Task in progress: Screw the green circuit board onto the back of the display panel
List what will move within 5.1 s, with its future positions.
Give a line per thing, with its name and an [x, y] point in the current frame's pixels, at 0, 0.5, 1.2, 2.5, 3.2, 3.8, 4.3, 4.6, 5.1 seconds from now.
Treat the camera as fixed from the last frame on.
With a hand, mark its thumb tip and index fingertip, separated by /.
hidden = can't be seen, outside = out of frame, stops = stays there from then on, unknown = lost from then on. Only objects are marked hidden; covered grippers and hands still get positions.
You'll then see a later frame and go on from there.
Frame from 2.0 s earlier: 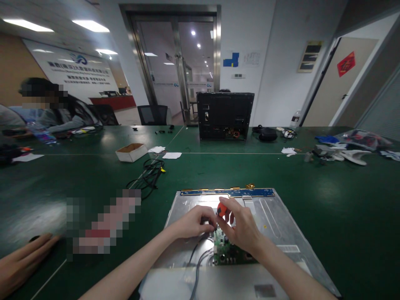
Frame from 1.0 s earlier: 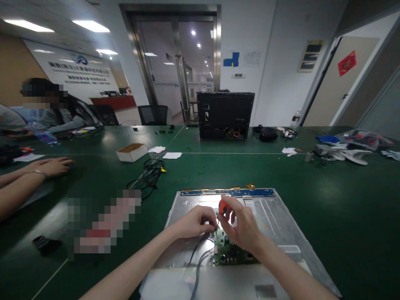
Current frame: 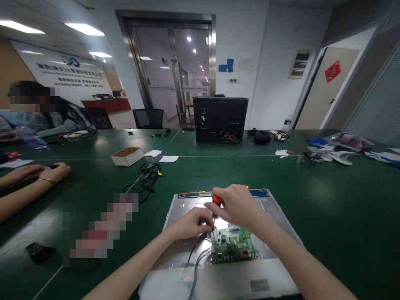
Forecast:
right hand: [207, 202]/[217, 205] [207, 202]/[216, 206] [211, 204]/[215, 202] [214, 216]/[213, 209] [214, 209]/[214, 206] [214, 213]/[209, 207] [214, 208]/[215, 206] [215, 211]/[214, 206] [216, 212]/[215, 207]

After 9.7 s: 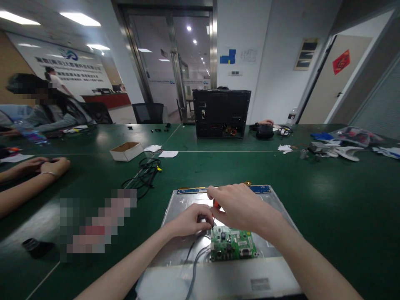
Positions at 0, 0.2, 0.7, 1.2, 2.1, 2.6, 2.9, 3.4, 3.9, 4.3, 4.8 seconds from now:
right hand: [213, 207]/[214, 205] [213, 211]/[212, 204] [214, 210]/[213, 207] [208, 207]/[216, 210] [214, 207]/[215, 206] [212, 209]/[211, 206] [209, 214]/[213, 209] [212, 211]/[212, 207] [213, 211]/[210, 206] [210, 208]/[214, 207] [208, 209]/[215, 209]

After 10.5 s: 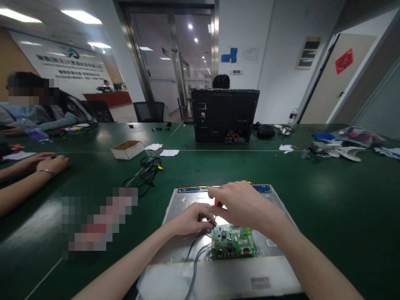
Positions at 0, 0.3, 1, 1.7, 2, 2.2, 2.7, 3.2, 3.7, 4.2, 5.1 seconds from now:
orange-handled screwdriver: [217, 204] [217, 204] [216, 206] [215, 206] [216, 205] [215, 206] [216, 205] [215, 205] [216, 204] [217, 204] [229, 192]
left hand: [214, 229]/[215, 227] [212, 229]/[214, 227] [214, 229]/[214, 227] [211, 228]/[212, 228] [211, 228]/[212, 227] [210, 228]/[212, 227] [211, 228]/[215, 228] [213, 229]/[215, 229] [213, 229]/[214, 229] [213, 229]/[215, 230] [207, 211]/[209, 205]
right hand: [212, 206]/[215, 205] [214, 208]/[213, 204] [211, 210]/[213, 205] [214, 209]/[211, 204] [210, 209]/[214, 205] [214, 208]/[211, 203] [210, 207]/[213, 204] [210, 207]/[213, 204] [211, 207]/[213, 203] [214, 206]/[213, 200] [224, 193]/[225, 190]

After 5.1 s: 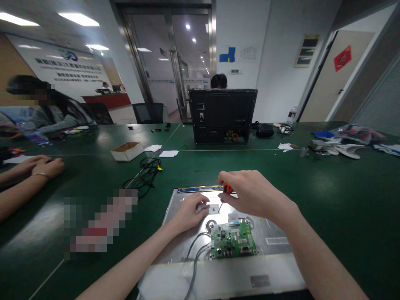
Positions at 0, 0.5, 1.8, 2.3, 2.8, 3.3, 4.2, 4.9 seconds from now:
orange-handled screwdriver: [227, 192] [228, 192] [228, 208] [230, 216] [230, 227] [228, 231] [224, 232] [223, 232]
left hand: [207, 210]/[208, 205] [206, 212]/[207, 214] [207, 254]/[215, 261] [204, 257]/[210, 260] [212, 256]/[217, 258] stops
right hand: [222, 193]/[223, 190] [223, 195]/[223, 190] [222, 213]/[222, 206] [225, 223]/[227, 218] [225, 233]/[225, 227] [223, 237]/[225, 232] [221, 237]/[223, 233] [218, 236]/[220, 231]

